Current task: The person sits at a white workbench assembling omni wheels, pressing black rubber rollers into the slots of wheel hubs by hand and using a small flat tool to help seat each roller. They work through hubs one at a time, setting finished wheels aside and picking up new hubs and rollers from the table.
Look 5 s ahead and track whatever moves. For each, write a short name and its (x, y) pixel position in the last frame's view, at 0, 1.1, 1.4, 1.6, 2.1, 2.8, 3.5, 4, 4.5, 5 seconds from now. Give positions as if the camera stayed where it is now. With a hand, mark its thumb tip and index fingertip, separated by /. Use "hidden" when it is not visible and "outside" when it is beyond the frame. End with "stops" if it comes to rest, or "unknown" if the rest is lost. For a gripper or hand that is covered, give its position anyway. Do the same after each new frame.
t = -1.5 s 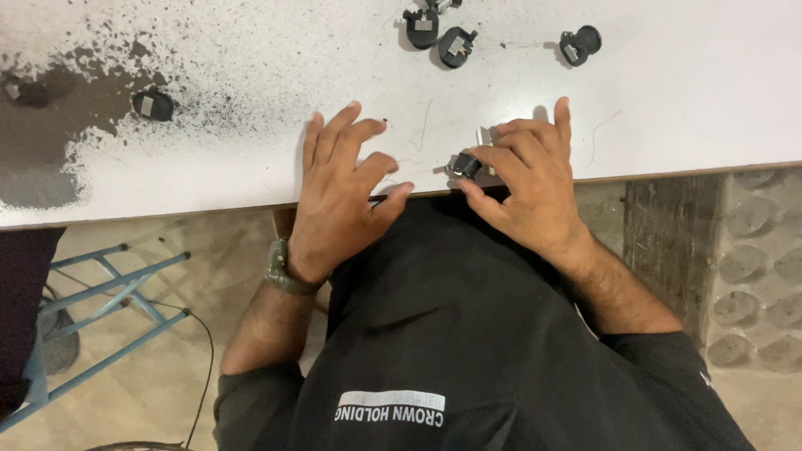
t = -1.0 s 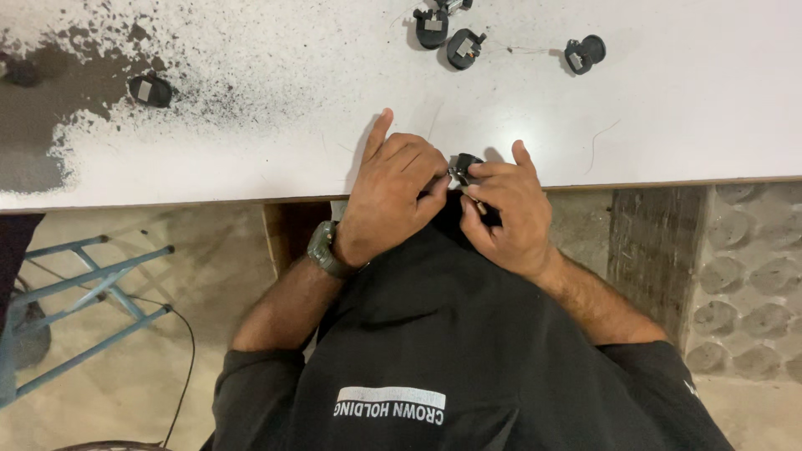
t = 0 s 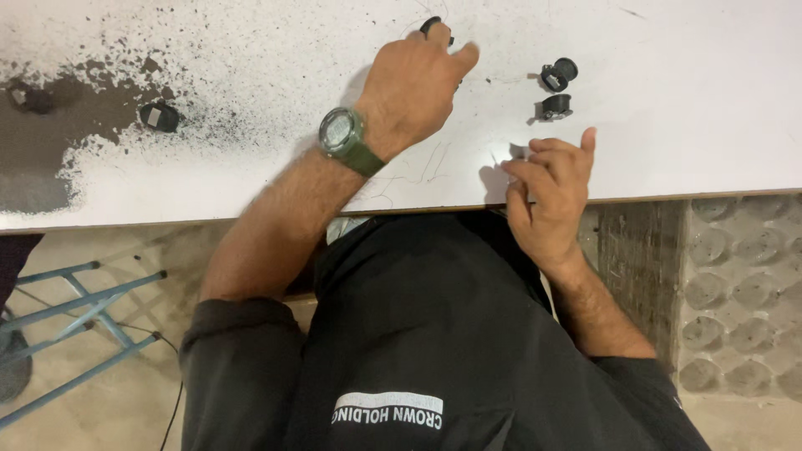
small flat blade with taped grip: (521, 155) (483, 159) (468, 205) (469, 205) (468, 207) (465, 212) (484, 175) (471, 157) (469, 160) (470, 218)
left hand: (441, 73)/(468, 43) (435, 188)/(434, 178) (433, 191)/(432, 183) (433, 192)/(436, 184) (444, 191)/(442, 188) (434, 190)/(433, 186) (417, 178)/(422, 152) (419, 184)/(423, 178) (424, 182)/(422, 176) (436, 188)/(428, 185)
right hand: (521, 179)/(509, 168) (458, 194)/(471, 172) (462, 203)/(466, 194) (460, 199)/(463, 193) (456, 201)/(462, 194) (460, 202)/(462, 202) (475, 193)/(468, 183) (443, 194)/(458, 167) (446, 200)/(455, 170) (459, 211)/(465, 204)

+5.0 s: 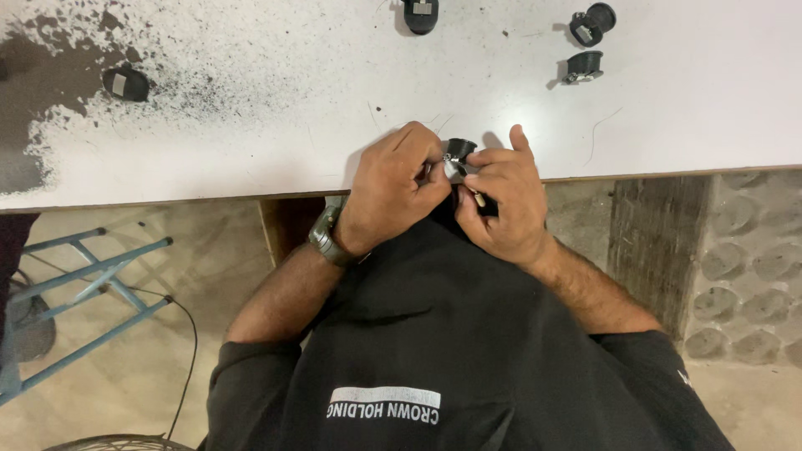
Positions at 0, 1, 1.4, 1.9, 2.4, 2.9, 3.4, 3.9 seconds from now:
black plastic wheel hub: (459, 154) (561, 35) stops
black plastic wheel hub: (421, 14) (421, 4) (449, 142) (459, 153) (455, 157) stops
small flat blade with taped grip: (476, 195) (511, 122) (476, 115) (480, 129) (471, 188) (476, 193) stops
left hand: (439, 163)/(430, 161) (450, 7)/outside (456, 163)/(439, 132) (439, 164)/(435, 155) (441, 172)/(436, 161) (441, 171)/(439, 170) (439, 170)/(436, 164) (437, 170)/(437, 162)
right hand: (465, 186)/(471, 181) (516, 141)/(511, 132) (450, 172)/(461, 129) (445, 165)/(467, 139) (469, 191)/(480, 184) (465, 182)/(469, 178) (464, 181)/(468, 181) (467, 176)/(463, 183)

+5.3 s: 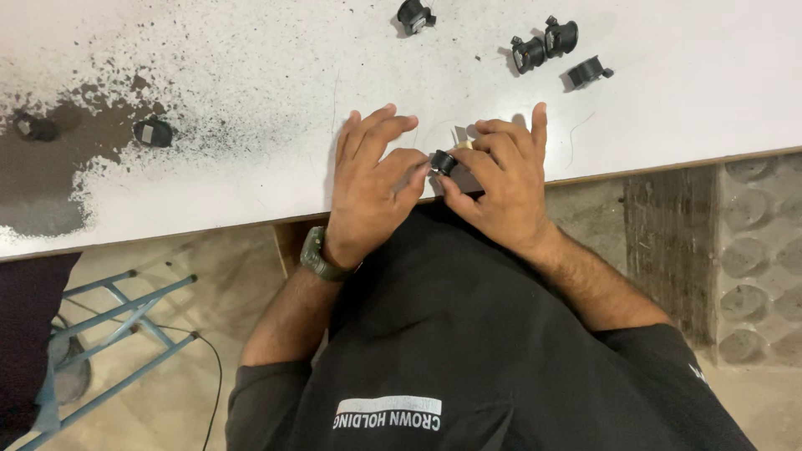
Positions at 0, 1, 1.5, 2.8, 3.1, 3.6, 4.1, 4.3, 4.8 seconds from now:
black plastic wheel hub: (442, 163) (444, 165) (447, 168) (541, 71) stops
black plastic wheel hub: (415, 16) (415, 16) (415, 16) (421, 163) (443, 164) stops
small flat blade with taped grip: (464, 140) (459, 192) (466, 203) (441, 135) (465, 142) (463, 197) (466, 198) (467, 200) hidden
left hand: (424, 170)/(421, 162) (428, 179)/(418, 176) (432, 182)/(422, 177) (399, 177)/(396, 132) (429, 180)/(428, 170) (430, 182)/(426, 178) (437, 184)/(434, 183) (437, 180)/(435, 176) (427, 179)/(425, 178)
right hand: (444, 180)/(456, 156) (457, 197)/(457, 188) (457, 195)/(457, 190) (419, 181)/(428, 149) (441, 183)/(452, 154) (460, 200)/(467, 190) (454, 189)/(457, 185) (454, 193)/(457, 188) (454, 197)/(454, 198)

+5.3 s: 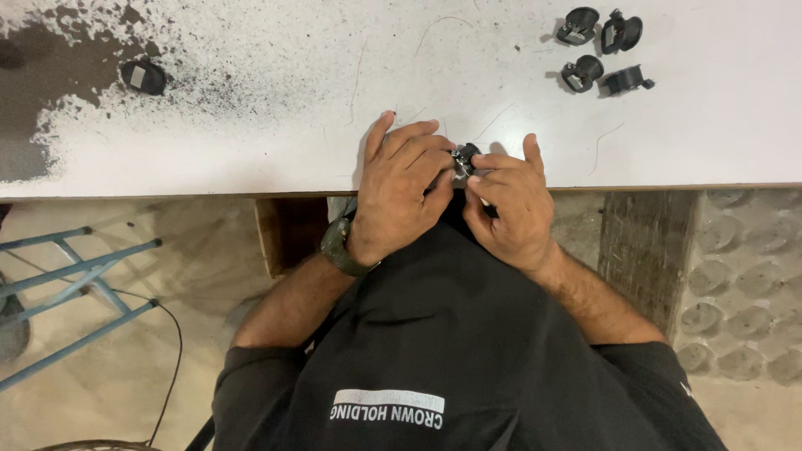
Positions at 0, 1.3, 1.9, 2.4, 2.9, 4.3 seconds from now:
small flat blade with taped grip: hidden (509, 133) (491, 137) (494, 140) (487, 204) (683, 100)
left hand: (447, 171)/(450, 166) (453, 154)/(455, 140) (440, 166)/(445, 164) (443, 167)/(443, 161) (455, 174)/(451, 169) outside
right hand: (474, 184)/(475, 184) (471, 179)/(490, 147) (457, 176)/(477, 152) (464, 178)/(478, 150) (475, 196)/(485, 190) (681, 104)/(678, 103)

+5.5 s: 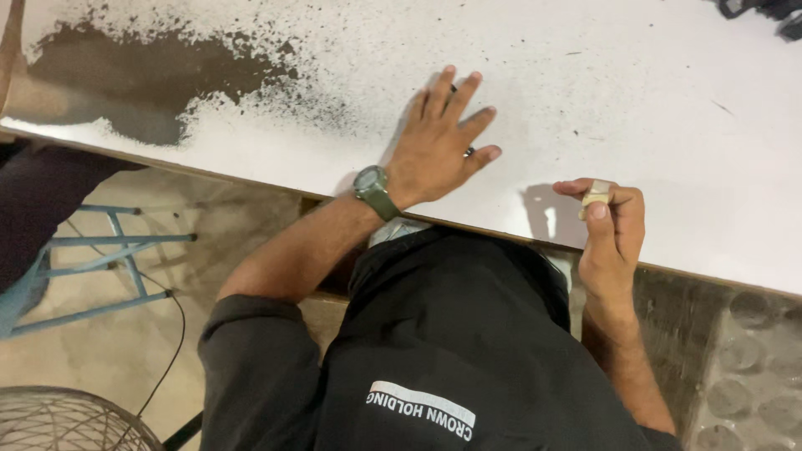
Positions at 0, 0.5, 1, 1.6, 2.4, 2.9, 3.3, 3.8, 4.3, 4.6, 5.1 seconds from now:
black plastic wheel hub: (467, 152) (489, 168) (488, 208) (496, 207) (515, 201) (514, 204) stops
black plastic wheel hub: (450, 91) (489, 108) stops
small flat blade with taped grip: (595, 198) (599, 198) (527, 183) (514, 186) (554, 212) (521, 235) (522, 239) (523, 240) (519, 245) (520, 238) (532, 194)
left hand: (493, 152)/(485, 114) (501, 183)/(481, 161) (468, 210)/(496, 195) (493, 225)/(508, 216) (495, 241)/(494, 217) (493, 216)/(496, 204) (495, 216)/(493, 216) (492, 216)/(494, 211) (494, 216)/(496, 210) (491, 215)/(493, 205) (487, 209)/(490, 200)
right hand: (598, 202)/(591, 199) (599, 209)/(616, 202) (500, 232)/(512, 197) (495, 227)/(509, 201) (542, 229)/(554, 220) (513, 231)/(522, 226) (512, 229)/(522, 226) (513, 230)/(522, 229) (514, 232)/(519, 232) (513, 228)/(517, 226) (505, 221)/(521, 202)

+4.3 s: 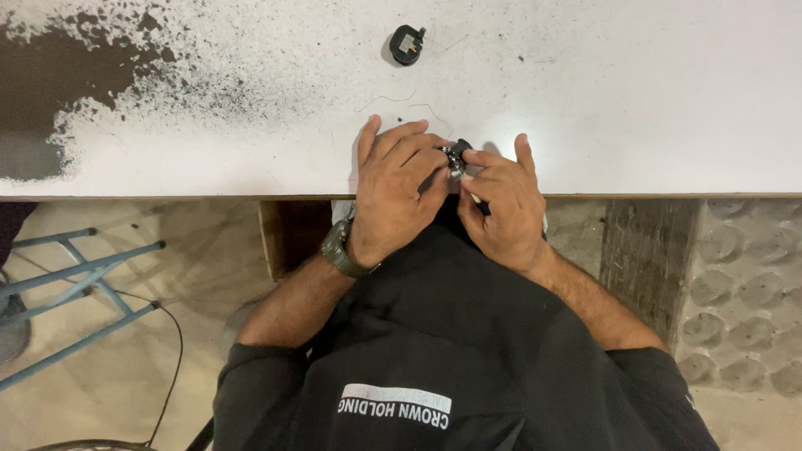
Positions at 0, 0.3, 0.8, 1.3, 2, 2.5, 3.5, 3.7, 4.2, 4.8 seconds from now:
black plastic wheel hub: (406, 45) (406, 45) (406, 45) (406, 45) (406, 45) (406, 45) (452, 155) (453, 157) (456, 156) (459, 156)
small flat blade with taped grip: (475, 197) (473, 190) (480, 136) (470, 141) (474, 199) (478, 198) (480, 138) (480, 139) (495, 155) (477, 192)
left hand: (442, 171)/(443, 163) (438, 171)/(438, 159) (432, 164)/(431, 155) (437, 173)/(441, 163) (441, 176)/(433, 171) (442, 178)/(436, 172) (462, 179)/(444, 143) (435, 179)/(441, 124) (437, 176)/(438, 170) (447, 170)/(447, 166)
right hand: (468, 182)/(471, 184) (465, 179)/(467, 179) (457, 172)/(469, 148) (449, 183)/(464, 158) (461, 197)/(467, 187) (469, 187)/(472, 183) (457, 180)/(467, 147) (458, 177)/(470, 151) (473, 182)/(478, 165) (464, 184)/(470, 180)

